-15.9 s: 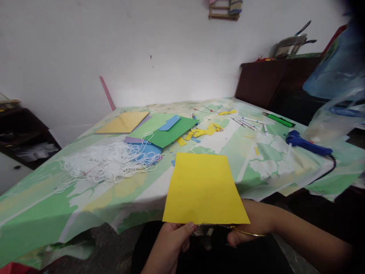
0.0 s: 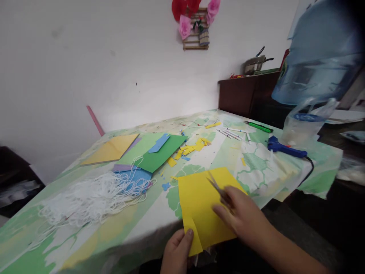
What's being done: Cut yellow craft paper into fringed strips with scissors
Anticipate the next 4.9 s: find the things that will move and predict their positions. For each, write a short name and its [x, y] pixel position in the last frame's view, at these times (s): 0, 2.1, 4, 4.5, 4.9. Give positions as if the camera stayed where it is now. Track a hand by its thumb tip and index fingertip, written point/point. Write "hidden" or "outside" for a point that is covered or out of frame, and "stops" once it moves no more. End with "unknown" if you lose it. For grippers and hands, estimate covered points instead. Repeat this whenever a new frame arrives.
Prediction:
large yellow craft paper sheet: [208, 205] [225, 164] [235, 159] stops
small yellow paper strip: [193, 238] hidden hidden [179, 171] [179, 169]
gold-handled scissors: [221, 193] [218, 139] [183, 158] [185, 159] [187, 156]
right hand: [212, 206]/[220, 207] [218, 142]/[222, 144] [174, 163]/[178, 167] [183, 168]/[183, 162] [182, 165]/[184, 161]

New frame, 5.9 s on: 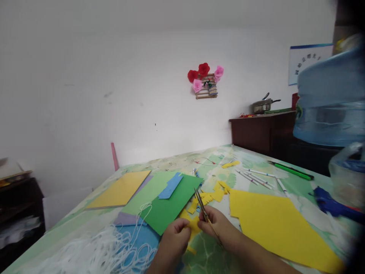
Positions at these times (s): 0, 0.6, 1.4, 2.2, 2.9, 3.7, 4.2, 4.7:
small yellow paper strip: [193, 226] [186, 220] [174, 216] [175, 218] [176, 220] [176, 218] [174, 218] [175, 220]
gold-handled scissors: [205, 212] [205, 210] [196, 227] stops
right hand: [200, 225]/[202, 221] [194, 217]/[201, 219] [190, 232]/[196, 233] [189, 233]/[193, 232] [189, 236]/[192, 234] [189, 239]/[195, 235] stops

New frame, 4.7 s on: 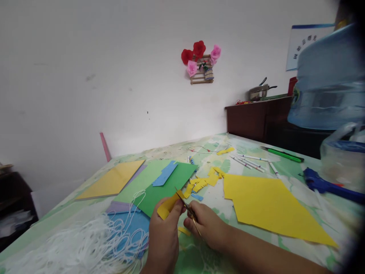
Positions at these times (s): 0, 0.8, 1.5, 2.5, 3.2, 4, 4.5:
left hand: [179, 199]/[176, 195] [177, 198]/[172, 194] [178, 198]/[173, 196] [174, 201]/[171, 195] [177, 202]/[173, 202] [174, 200]/[172, 197] [179, 203]/[178, 203]
right hand: [182, 221]/[190, 219] [181, 224]/[191, 221] [181, 226]/[191, 222] stops

